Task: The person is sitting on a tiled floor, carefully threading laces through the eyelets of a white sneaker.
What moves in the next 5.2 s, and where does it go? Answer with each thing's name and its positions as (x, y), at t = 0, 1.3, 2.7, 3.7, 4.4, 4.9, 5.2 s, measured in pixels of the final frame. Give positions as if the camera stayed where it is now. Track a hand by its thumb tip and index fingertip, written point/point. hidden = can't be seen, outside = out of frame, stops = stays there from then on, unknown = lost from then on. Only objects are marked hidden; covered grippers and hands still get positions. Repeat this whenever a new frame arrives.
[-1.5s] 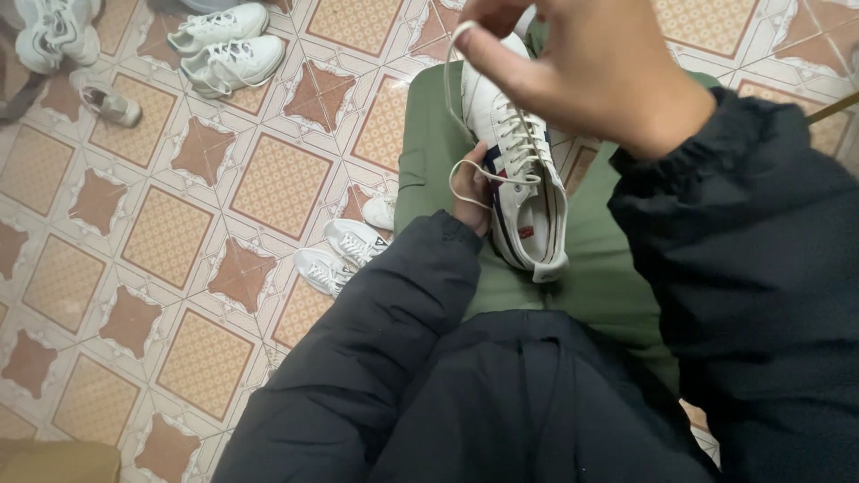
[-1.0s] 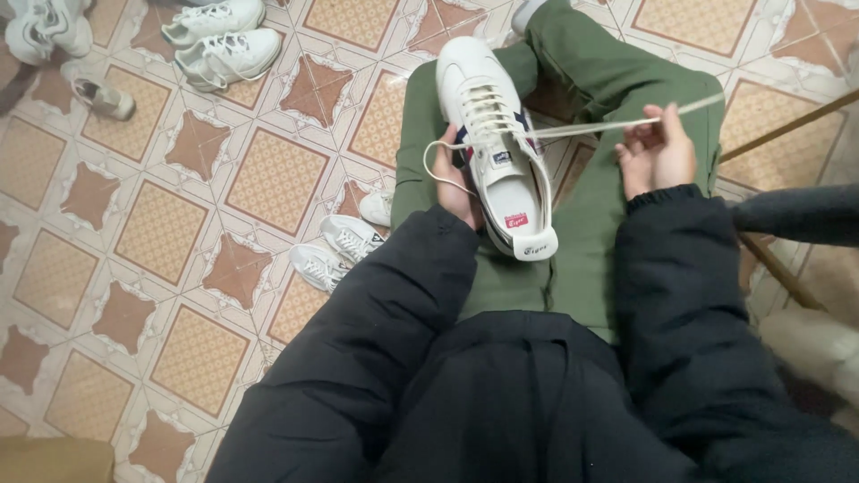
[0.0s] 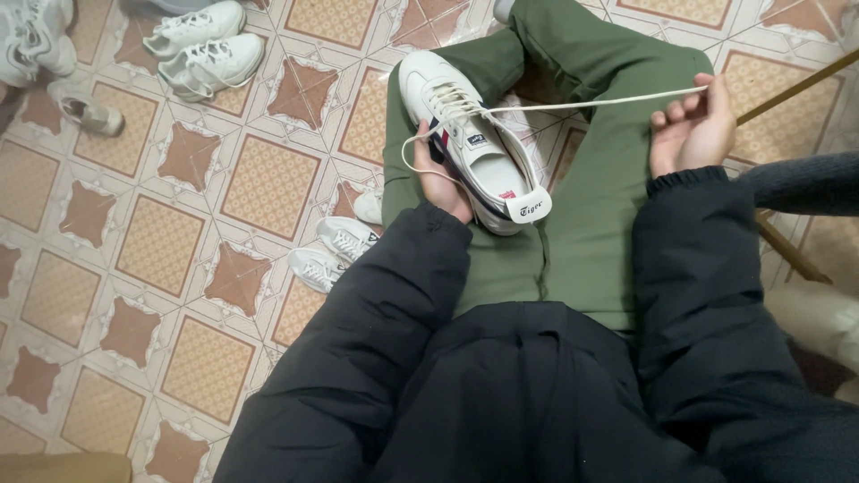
white sneaker with navy and red stripes: (470, 141) (475, 146) (485, 145) (496, 145) stops
white shoelace: (517, 110) (509, 122) (507, 123) (511, 128) (504, 120) (503, 120) (512, 128)
left hand: (417, 132)/(453, 114) (424, 127)/(467, 117) (444, 118)/(487, 125) (475, 118)/(504, 124) stops
right hand: (721, 82)/(706, 82) (655, 82)/(643, 76) (592, 119)/(593, 97) (547, 121)/(561, 96) (525, 117)/(528, 97) (512, 137)/(521, 112) (529, 155)/(535, 128)

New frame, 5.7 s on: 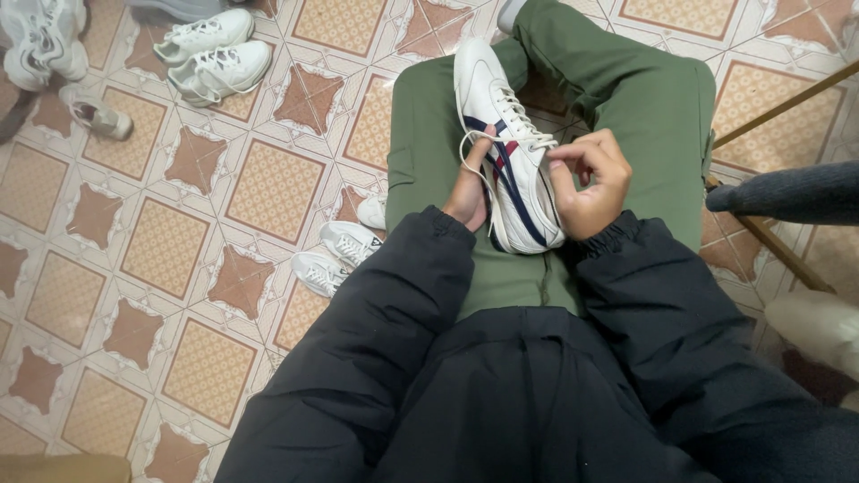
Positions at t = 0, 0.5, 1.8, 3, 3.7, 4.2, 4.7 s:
white sneaker with navy and red stripes: (505, 148) (504, 147) (481, 149) (484, 145) (497, 143) (503, 147) (506, 146)
white shoelace: (523, 134) (522, 131) (512, 124) (504, 131) (512, 137) (515, 142) (520, 144)
left hand: (486, 125)/(510, 130) (487, 123)/(510, 131) (442, 118)/(477, 120) (448, 120)/(476, 118) (475, 124)/(499, 124) (482, 123)/(513, 129) (486, 125)/(516, 134)
right hand: (556, 157)/(551, 155) (532, 161)/(538, 159) (630, 116)/(619, 118) (565, 133)/(568, 135) (556, 138)/(552, 135) (530, 156)/(532, 143) (544, 154)/(541, 156)

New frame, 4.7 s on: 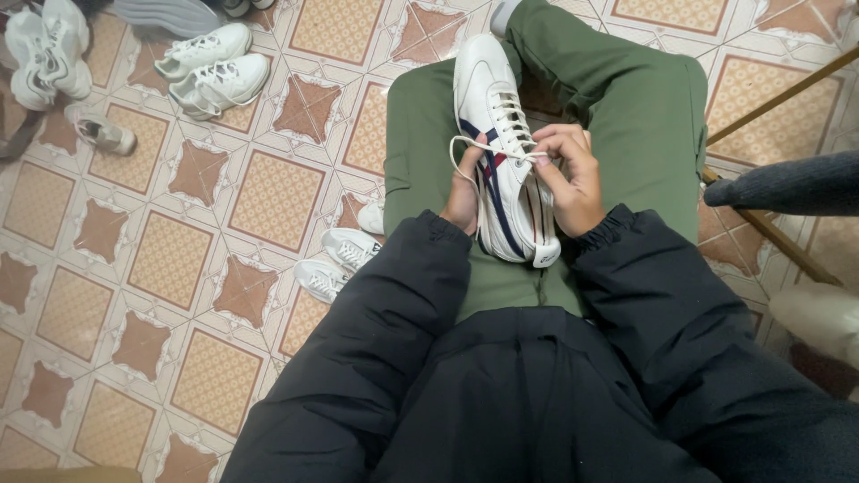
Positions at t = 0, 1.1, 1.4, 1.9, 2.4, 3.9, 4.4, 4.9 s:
white sneaker with navy and red stripes: (499, 150) (499, 151) (497, 151) (493, 150) (487, 148) (470, 145) (467, 128) (465, 115)
white shoelace: (511, 148) (514, 143) (512, 143) (508, 134) (497, 125) (479, 133) (477, 138) (478, 143)
left hand: (479, 130)/(510, 138) (479, 129)/(509, 133) (475, 129)/(505, 132) (471, 125)/(500, 130) (469, 126)/(499, 125) (461, 200)/(485, 190) unknown
right hand: (536, 157)/(533, 159) (527, 153)/(540, 151) (534, 152)/(550, 153) (518, 167)/(524, 167) (508, 183)/(519, 184) (482, 189)/(477, 154) (464, 196)/(454, 156) (465, 208)/(445, 165)

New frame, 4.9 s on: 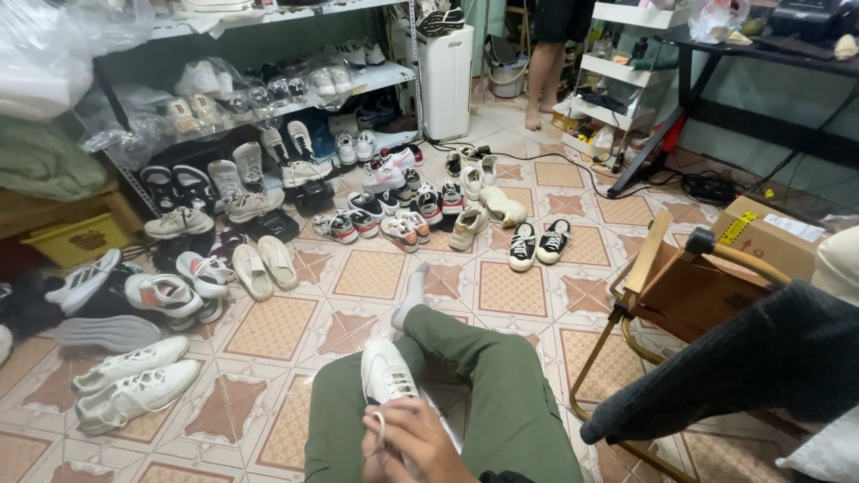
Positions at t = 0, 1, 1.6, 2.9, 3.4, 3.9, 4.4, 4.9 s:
white sneaker with navy and red stripes: (389, 389) (396, 421) (396, 422) (380, 418) (380, 421) (382, 423) (387, 427) (390, 428)
white shoelace: (391, 402) (435, 408) (435, 410) (408, 422) stops
left hand: (393, 479)/(390, 454) (365, 419)/(384, 411) (367, 419)/(386, 412) (350, 419)/(360, 411) (350, 416)/(363, 411) (352, 416)/(368, 411) (356, 414)/(376, 411) (361, 413)/(382, 408)
right hand: (383, 460)/(366, 422) (562, 379)/(559, 358) (558, 376)/(549, 372) (456, 422)/(451, 428) stops

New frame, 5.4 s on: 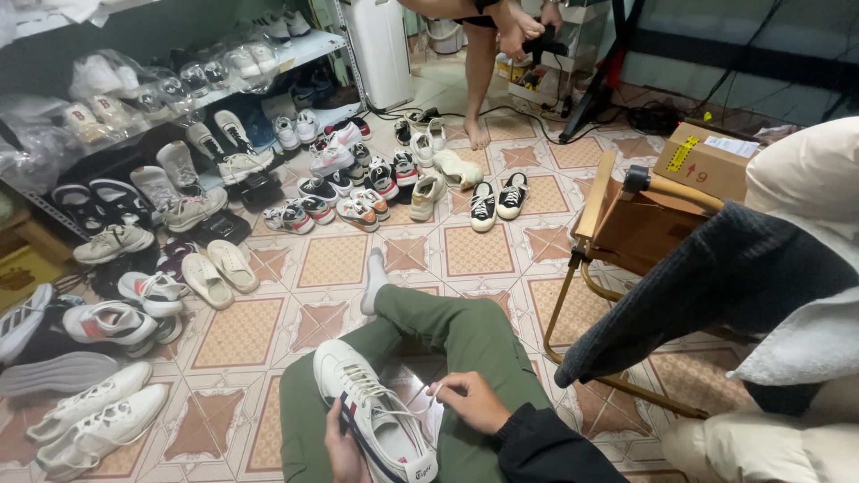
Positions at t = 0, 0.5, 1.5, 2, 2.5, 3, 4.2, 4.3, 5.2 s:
white shoelace: (387, 405) (388, 405) (389, 404) (388, 406) (388, 406) (388, 406) (387, 401) (389, 400) (365, 399)
left hand: (335, 404)/(356, 396) (336, 405)/(359, 393) (336, 406)/(371, 398) (336, 408)/(368, 397) (336, 406)/(371, 396) (335, 407)/(370, 394) (338, 405)/(372, 391) (339, 404)/(376, 390) (338, 409)/(380, 385)
right hand: (435, 392)/(427, 395) (438, 392)/(429, 396) (438, 391)/(431, 396) (439, 392)/(429, 397) (438, 392)/(430, 395) (438, 393)/(429, 396) (441, 391)/(432, 393) (441, 390)/(434, 392) (391, 401)/(381, 392)

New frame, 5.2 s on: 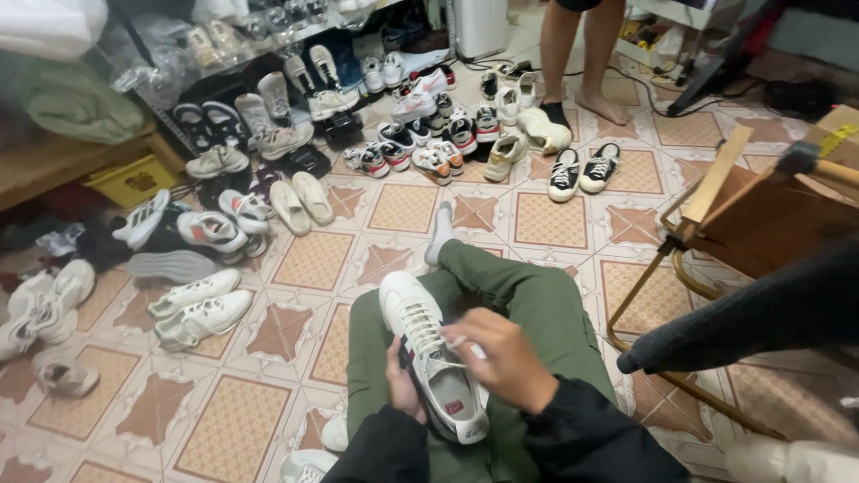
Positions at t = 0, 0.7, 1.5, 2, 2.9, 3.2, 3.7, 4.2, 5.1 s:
white sneaker with navy and red stripes: (429, 354) (416, 341) (432, 344) (440, 336) (440, 337) (440, 335) (439, 341) stops
white shoelace: (429, 335) (420, 320) (434, 329) stops
left hand: (394, 340)/(434, 329) (385, 329)/(413, 315) (394, 326)/(426, 318) (402, 323)/(434, 315) (410, 321)/(438, 316) (406, 319)/(432, 316) (408, 323)/(439, 321) (409, 328)/(439, 322) (408, 331)/(438, 327)
right hand: (455, 343)/(446, 333) (464, 319)/(451, 308) (471, 325)/(472, 308) (478, 324)/(485, 325) (467, 331)/(472, 331) (465, 341)/(467, 332) (470, 346)/(468, 335) (462, 335)/(470, 333) (465, 348)/(459, 335)

